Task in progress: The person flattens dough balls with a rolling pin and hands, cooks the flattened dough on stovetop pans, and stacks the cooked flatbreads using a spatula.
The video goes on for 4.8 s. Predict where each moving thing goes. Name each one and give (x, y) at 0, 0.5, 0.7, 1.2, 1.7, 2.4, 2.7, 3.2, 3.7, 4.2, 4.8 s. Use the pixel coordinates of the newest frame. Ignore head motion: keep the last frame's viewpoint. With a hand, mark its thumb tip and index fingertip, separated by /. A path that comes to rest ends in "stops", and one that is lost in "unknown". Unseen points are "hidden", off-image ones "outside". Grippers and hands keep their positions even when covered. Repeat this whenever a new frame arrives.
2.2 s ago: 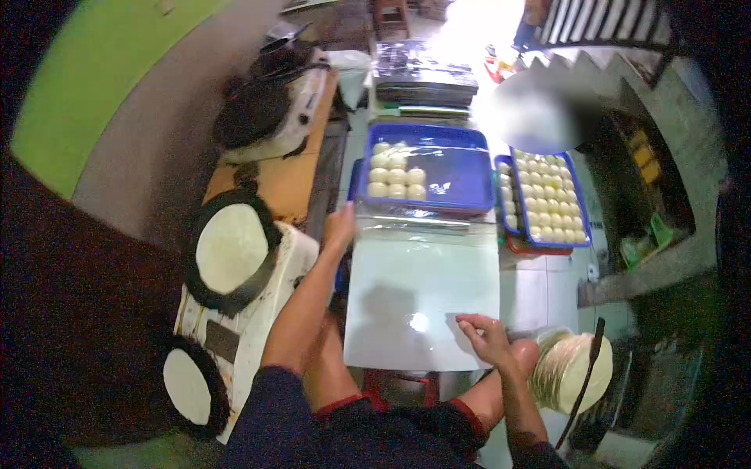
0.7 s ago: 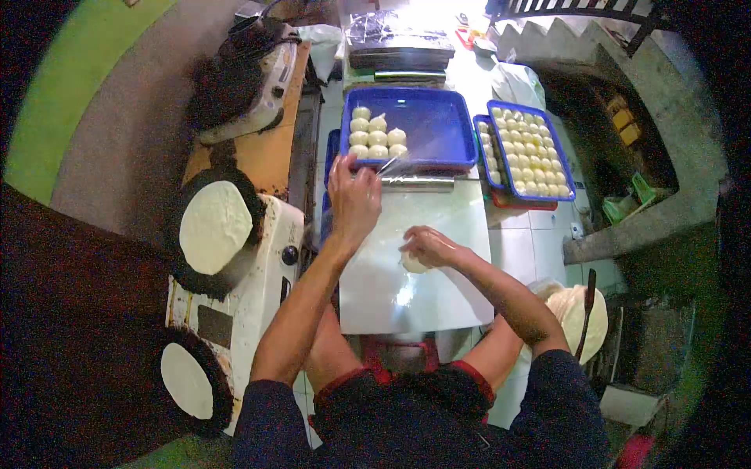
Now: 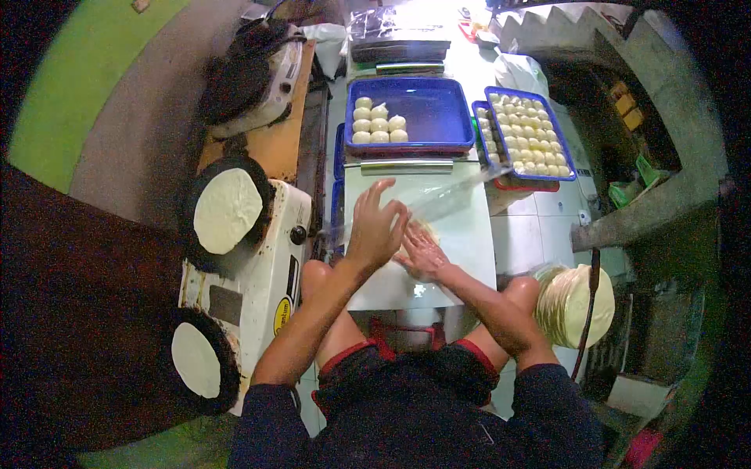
steel rolling pin: (407, 166) (405, 166) (403, 187) (409, 243) (421, 228) (417, 224) (418, 225) (429, 235) (425, 220) (399, 171) (399, 171)
clear plastic sheet: (417, 199) (418, 247) (421, 248) (420, 246) (420, 241) (421, 239) (418, 240) (421, 239) (420, 238) stops
left hand: (405, 217)/(400, 212) (405, 302)/(409, 294) (404, 307)/(408, 298) (402, 308)/(407, 301) (401, 308)/(408, 300) (404, 311)/(406, 300) (400, 310)/(406, 300) (401, 307)/(407, 300) (401, 307)/(410, 302) (433, 250)/(435, 221) (445, 236)/(438, 208)
right hand: (400, 255)/(406, 227) (415, 172)/(413, 155) (394, 207)/(386, 181) (399, 248)/(390, 226) (406, 241)/(400, 218) (408, 217)/(412, 197) (403, 234)/(394, 203) (417, 255)/(409, 243) (418, 231)/(410, 208) (481, 198)/(494, 171) (580, 343)/(597, 332)

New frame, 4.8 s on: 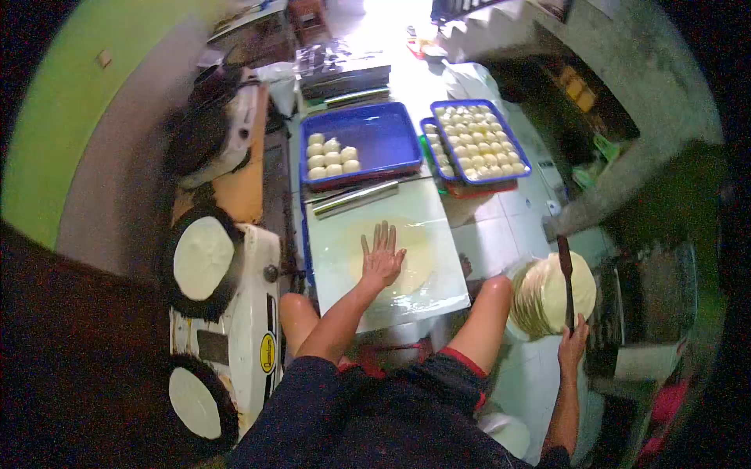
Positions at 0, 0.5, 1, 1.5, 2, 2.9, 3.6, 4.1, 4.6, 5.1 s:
long dark spatula: (569, 295) (274, 289) (197, 285) (205, 289) (257, 257) (586, 294) (586, 321) (577, 289) (574, 278) (574, 278)
clear plastic sheet: (392, 256) (392, 256) (392, 256) (392, 256) (392, 256) (392, 256) (392, 256) (392, 256) (397, 257) (379, 174)
round pale flatbread: (202, 257) (202, 257) (188, 261) (186, 279) (180, 282) (591, 262) (573, 285) (569, 279) stops
left hand: (407, 254)/(397, 229) (359, 282)/(338, 259) (306, 353)/(281, 333) (309, 348)/(299, 330) (313, 344)/(307, 327) (500, 296)/(500, 296) (539, 276)/(532, 276) (514, 274)/(508, 275) (383, 284)/(379, 275) (367, 143)/(363, 128)
right hand: (565, 328)/(580, 314) (314, 308)/(296, 294) (211, 300)/(202, 287) (234, 302)/(220, 299) (278, 264)/(267, 256) (591, 323)/(595, 303) (589, 332)/(592, 327) (577, 325)/(588, 317) (513, 310)/(512, 305) (392, 215)/(393, 217)

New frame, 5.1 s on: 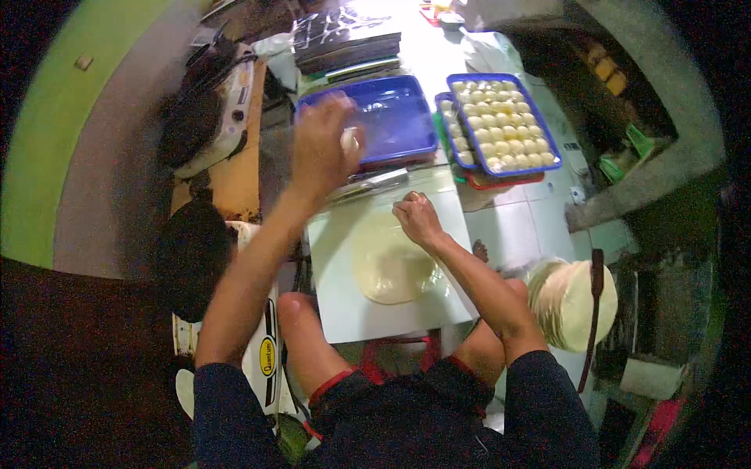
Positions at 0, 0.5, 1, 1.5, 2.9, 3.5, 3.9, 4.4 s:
clear plastic sheet: (381, 164) (363, 147) (363, 147) (363, 147) (363, 147) (373, 195) (333, 159) (346, 185)
pale dough piece: (394, 257) (401, 263) (396, 272) (268, 317) (195, 257) stops
left hand: (359, 134)/(353, 114) (367, 236)/(366, 227) (369, 258)/(376, 264) (236, 308)/(247, 310) (233, 276)/(218, 256) (295, 227)/(282, 232) (281, 204)/(242, 199) (301, 192)/(294, 186)
right hand: (398, 211)/(400, 212) (391, 231)/(384, 217) (416, 262)/(393, 242) (256, 295)/(236, 267) (281, 239)/(280, 227) (443, 141)/(450, 157) (361, 103)/(367, 93) (322, 137)/(330, 130)

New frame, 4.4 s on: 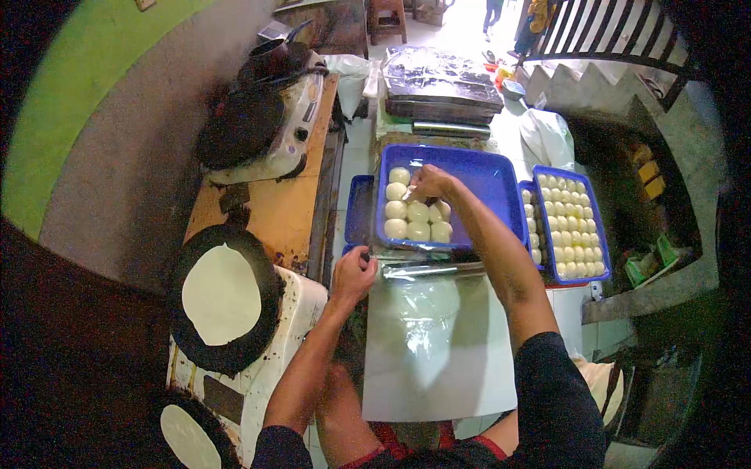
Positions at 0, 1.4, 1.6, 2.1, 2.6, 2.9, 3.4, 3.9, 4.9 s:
steel rolling pin: (433, 271) (433, 271) (433, 271) (430, 327) (435, 349) (445, 342) (446, 336) (446, 335) (458, 336)
clear plastic sheet: (425, 264) (491, 360) (470, 362) (447, 346) (450, 350) (447, 351) (449, 344) (449, 345) (453, 349)
pale dough piece: (417, 193) (444, 350) (449, 346) stops
left hand: (376, 260)/(367, 249) (460, 382)/(462, 378) (446, 407)/(451, 403) (418, 416)/(427, 404) (419, 417)/(426, 412) (418, 417)/(425, 413) (418, 416)/(425, 408) (419, 419)/(426, 410) (420, 418)/(427, 415)
right hand: (407, 200)/(415, 193) (445, 372)/(450, 344) (521, 317)/(519, 303) (426, 344)/(422, 318) (434, 359)/(432, 341) (433, 349)/(442, 327) (440, 358)/(440, 332) (441, 339)/(443, 329) (461, 365)/(451, 345)

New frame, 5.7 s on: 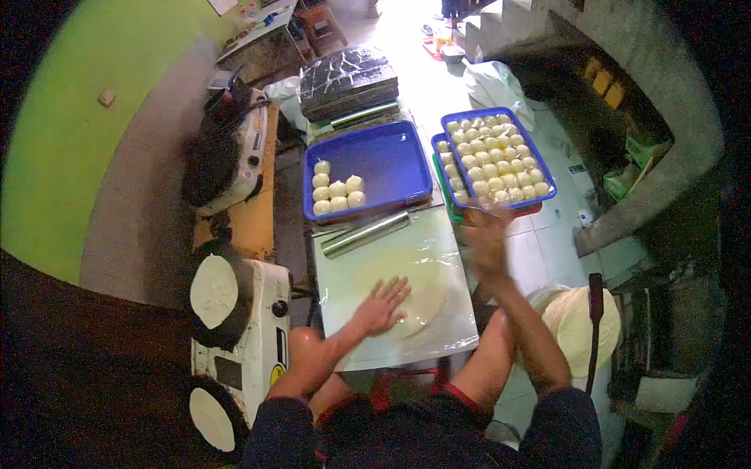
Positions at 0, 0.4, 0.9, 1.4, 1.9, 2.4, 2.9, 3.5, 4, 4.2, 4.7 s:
long dark spatula: (595, 334) (597, 339) (266, 355) (212, 415) (166, 420) (202, 398) (195, 436) (587, 377) (628, 401) (629, 386) (619, 374)
round pale flatbread: (211, 419) (211, 419) (211, 419) (198, 430) (177, 443) (198, 416) (191, 442) (578, 298) (594, 340) (596, 331) (583, 325)
left hand: (404, 311)/(407, 284) (402, 287)/(394, 260) (332, 360)/(319, 341) (289, 423)/(286, 414) (246, 430)/(246, 421) (216, 429)/(205, 406) (163, 431)/(149, 420) (460, 335)/(465, 325) (579, 313)/(571, 316) (571, 325)/(564, 319) (514, 418)/(526, 409)
right hand: (466, 234)/(469, 213) (588, 366)/(613, 351) (319, 384)/(299, 373) (226, 411)/(219, 408) (190, 416)/(182, 413) (230, 388)/(220, 386) (229, 425)/(211, 423) (585, 382)/(594, 361) (613, 395)/(614, 380) (607, 382)/(617, 371) (593, 395)/(592, 395)

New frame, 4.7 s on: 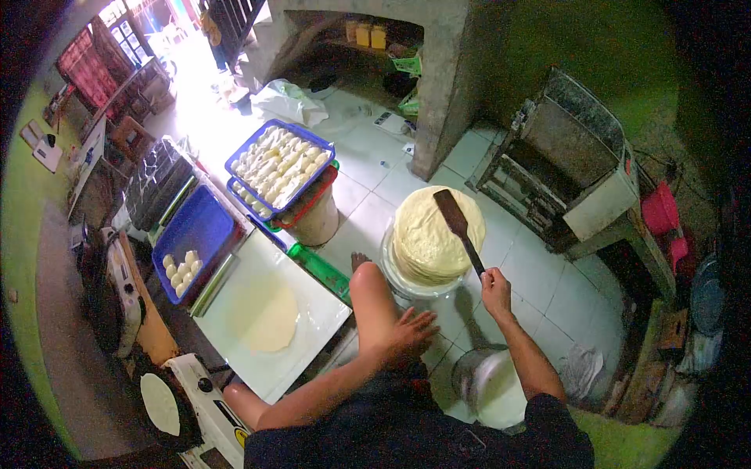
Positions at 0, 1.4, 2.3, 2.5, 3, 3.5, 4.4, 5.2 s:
long dark spatula: (465, 238) (215, 248) (215, 248) (215, 248) (215, 248) hidden hidden hidden
pale dough piece: (264, 312) (274, 317) (273, 315) (273, 315) (274, 323) (250, 408) outside outside
left hand: (425, 339)/(432, 326) (216, 313)/(206, 304) (236, 315)/(233, 314) (235, 313)/(234, 314) (242, 325)/(245, 326) (235, 423)/(246, 415) outside outside
right hand: (486, 269)/(488, 271) (234, 301)/(231, 301) (244, 295)/(239, 289) (247, 294)/(242, 286) (246, 297)/(243, 299) (212, 414)/(200, 414) outside outside

